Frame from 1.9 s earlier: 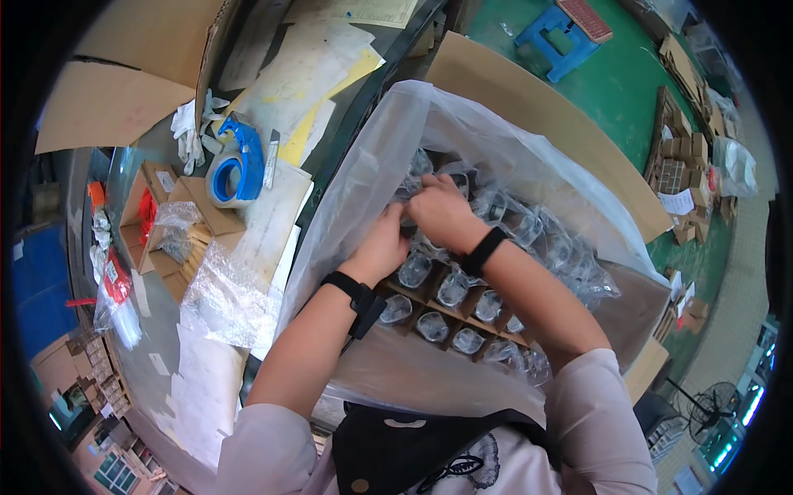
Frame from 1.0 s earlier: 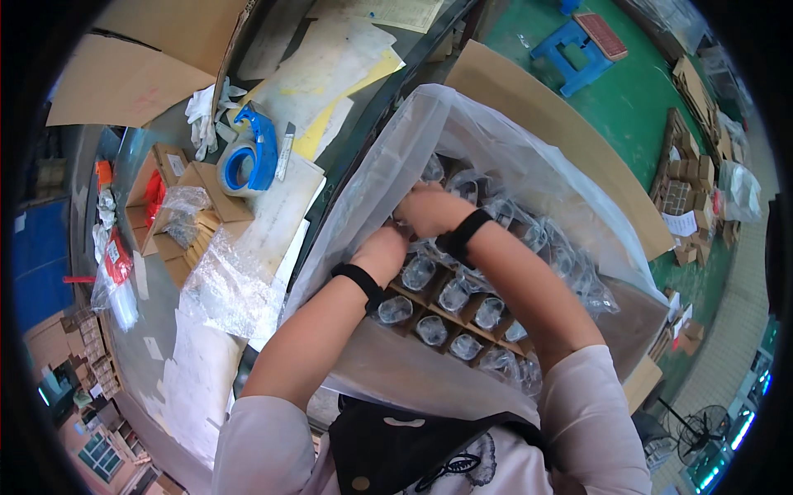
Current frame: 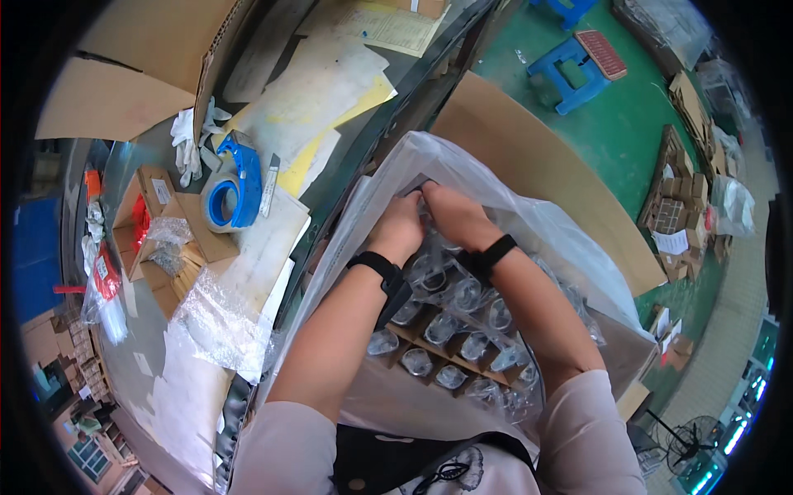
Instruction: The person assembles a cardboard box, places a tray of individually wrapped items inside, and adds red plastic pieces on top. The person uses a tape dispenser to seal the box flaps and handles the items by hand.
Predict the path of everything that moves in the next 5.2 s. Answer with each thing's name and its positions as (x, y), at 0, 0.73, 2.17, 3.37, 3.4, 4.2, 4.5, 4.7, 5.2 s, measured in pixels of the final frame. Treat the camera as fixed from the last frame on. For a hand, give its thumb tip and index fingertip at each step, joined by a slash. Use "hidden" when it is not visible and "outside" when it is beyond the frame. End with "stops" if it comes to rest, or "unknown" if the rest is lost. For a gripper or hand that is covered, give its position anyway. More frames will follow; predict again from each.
left hand: (415, 212)/(414, 198) (419, 228)/(434, 199) (384, 312)/(381, 308) (386, 323)/(396, 306) (384, 321)/(393, 306) (424, 369)/(423, 343) (435, 350)/(426, 332) (423, 332)/(420, 315) (421, 347)/(425, 336)
right hand: (432, 205)/(431, 202) (443, 173)/(449, 175) (420, 335)/(427, 335) (409, 326)/(407, 314) (410, 324)/(408, 314) (437, 328)/(440, 329) (449, 358)/(454, 357) (437, 373)/(446, 370) (443, 342)/(449, 329)

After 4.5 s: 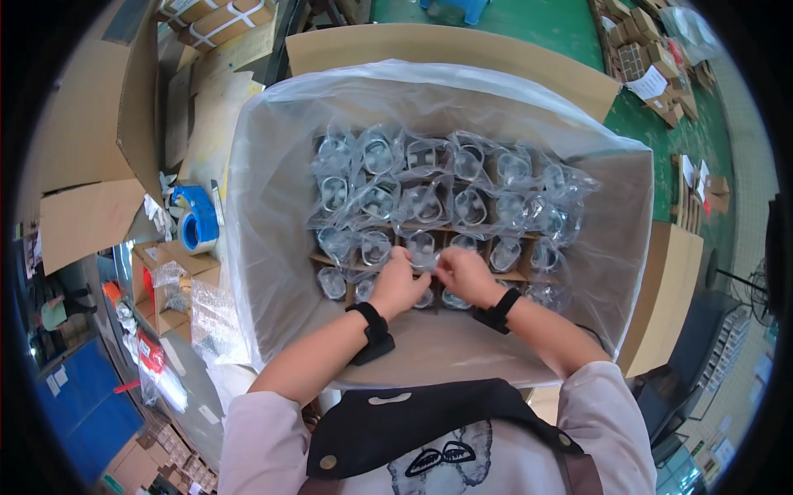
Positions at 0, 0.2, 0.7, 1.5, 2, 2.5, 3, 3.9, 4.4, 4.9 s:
left hand: (423, 275)/(408, 263) (405, 264)/(394, 250) (400, 276)/(398, 263) (405, 310)/(401, 305) (463, 303)/(453, 274) (439, 277)/(438, 274) (455, 292)/(457, 284) (490, 303)/(487, 294) (506, 280)/(503, 268) (480, 258)/(477, 250)
right hand: (437, 275)/(442, 272) (430, 295)/(438, 288) (421, 261)/(421, 246) (474, 254)/(474, 251) (467, 268)/(472, 266) (468, 263)/(471, 252) (488, 268)/(493, 266) (501, 258)/(500, 259) (515, 268)/(520, 261) (509, 265)/(516, 262)

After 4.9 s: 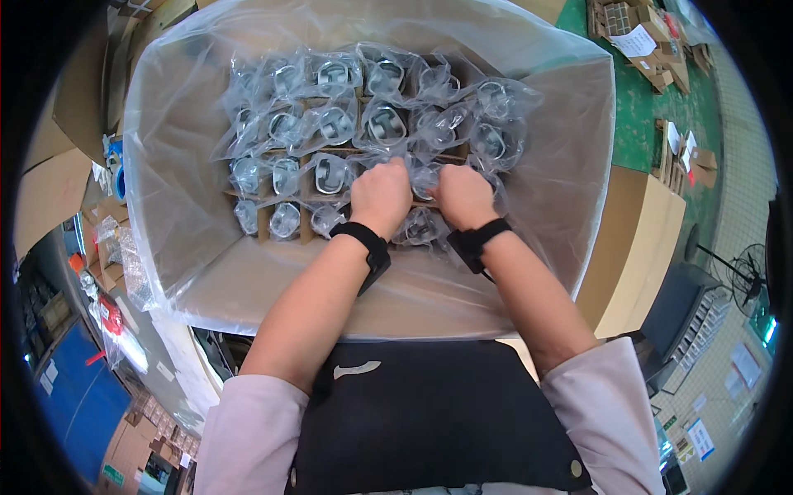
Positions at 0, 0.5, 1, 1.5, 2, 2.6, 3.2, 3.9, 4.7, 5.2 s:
left hand: (399, 181)/(397, 172) (423, 221)/(422, 219) (329, 259)/(347, 243) (373, 237)/(376, 227) (369, 224)/(362, 224) (364, 234)/(369, 217) (333, 226)/(332, 219) (313, 244)/(314, 234) (325, 225)/(324, 219) (287, 224)/(291, 220)
right hand: (438, 192)/(449, 190) (464, 171)/(469, 159) (381, 243)/(382, 240) (396, 232)/(401, 231) (382, 240)/(396, 239) (380, 238)/(395, 235) (399, 237)/(410, 238) (347, 249)/(351, 248) (378, 240)/(379, 240) (300, 237)/(311, 234)

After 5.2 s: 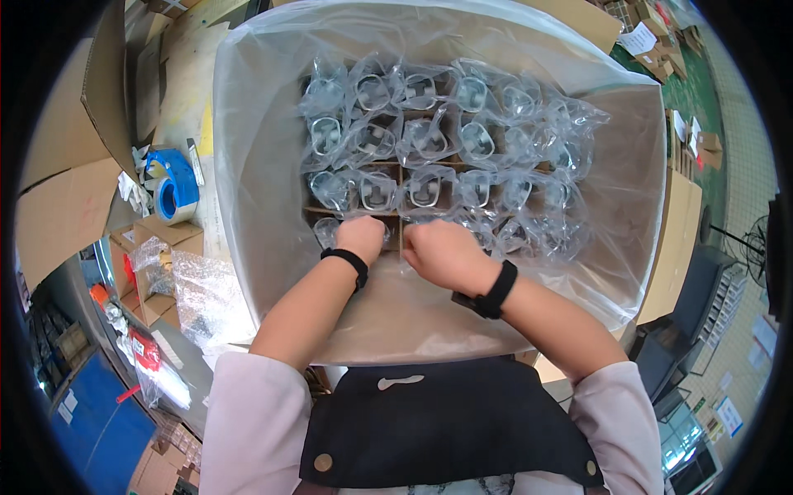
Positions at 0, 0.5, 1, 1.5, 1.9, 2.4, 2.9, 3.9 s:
left hand: (370, 241)/(371, 237) (342, 255)/(337, 246) (346, 249)/(339, 239) (329, 233)/(329, 233) (312, 250)/(313, 245) (328, 254)/(330, 252) (333, 268)/(334, 257) (328, 206)/(329, 200)
right hand: (410, 252)/(420, 249) (388, 235)/(387, 235) (381, 252)/(376, 242) (395, 256)/(398, 255) (325, 236)/(324, 230) (355, 220)/(357, 213) (334, 210)/(334, 203) (353, 183)/(354, 182)

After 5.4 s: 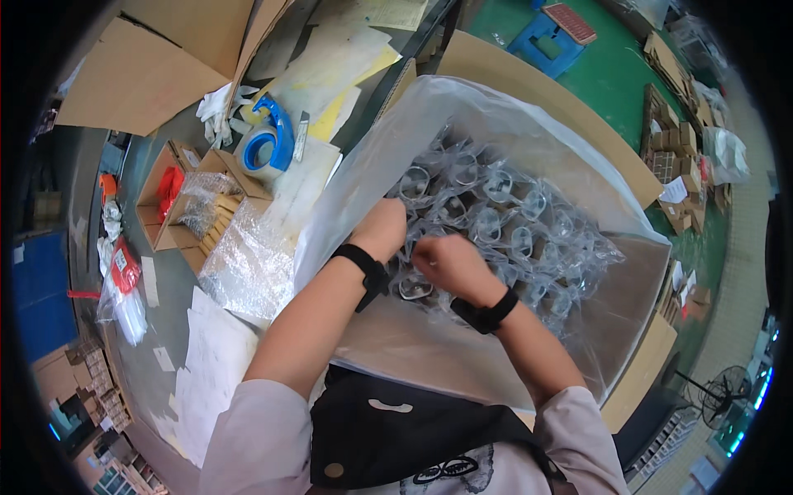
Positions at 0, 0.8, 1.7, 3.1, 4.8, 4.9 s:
small cardboard box of red packets: (167, 192) (167, 192) (168, 191) (235, 202) stops
small cardboard box of tan pieces: (214, 217) (214, 217) (240, 255) (187, 254) stops
left hand: (395, 216)/(393, 203) (437, 312)/(443, 275) (208, 304)/(215, 293) (196, 270)/(194, 263) (547, 254)/(547, 257) (545, 253)/(545, 257)
right hand: (424, 259)/(423, 258) (578, 163)/(559, 148) (204, 173)/(189, 174) (228, 212)/(219, 201) (602, 232)/(600, 235) (598, 233)/(596, 236)

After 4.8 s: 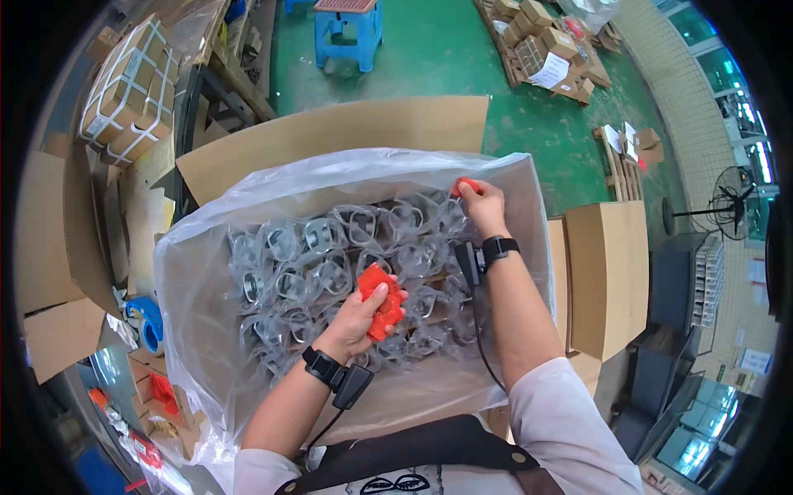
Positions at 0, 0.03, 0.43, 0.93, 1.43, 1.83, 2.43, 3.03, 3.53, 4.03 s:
bunch of red packets: (382, 301) (379, 302) (384, 306) (411, 297) (380, 288) (364, 302) (304, 321) (267, 347) (249, 345) (256, 344)
red plastic packet: (465, 187) (460, 189) (455, 213) stops
red plastic packet: hidden hidden hidden (420, 271) (417, 214) (382, 208) (406, 218) stops
red plastic packet: hidden hidden hidden hidden hidden hidden (325, 311) (290, 250) (283, 239) (269, 252)
left hand: (383, 284)/(394, 281) (381, 285)/(392, 282) (385, 291)/(397, 286) (419, 286)/(427, 286) (390, 278)/(399, 279) (364, 286)/(376, 283) (307, 307)/(319, 305) (260, 339)/(268, 320) (248, 334)/(254, 326) (248, 342)/(252, 325)
right hand: (461, 194)/(464, 196) (459, 198)/(462, 200) (458, 209)/(464, 210) (420, 262)/(417, 260) (418, 218)/(422, 218) (377, 218)/(381, 212) (321, 321)/(324, 306) (307, 266)/(311, 254) (282, 237)/(291, 235) (266, 245)/(280, 240)

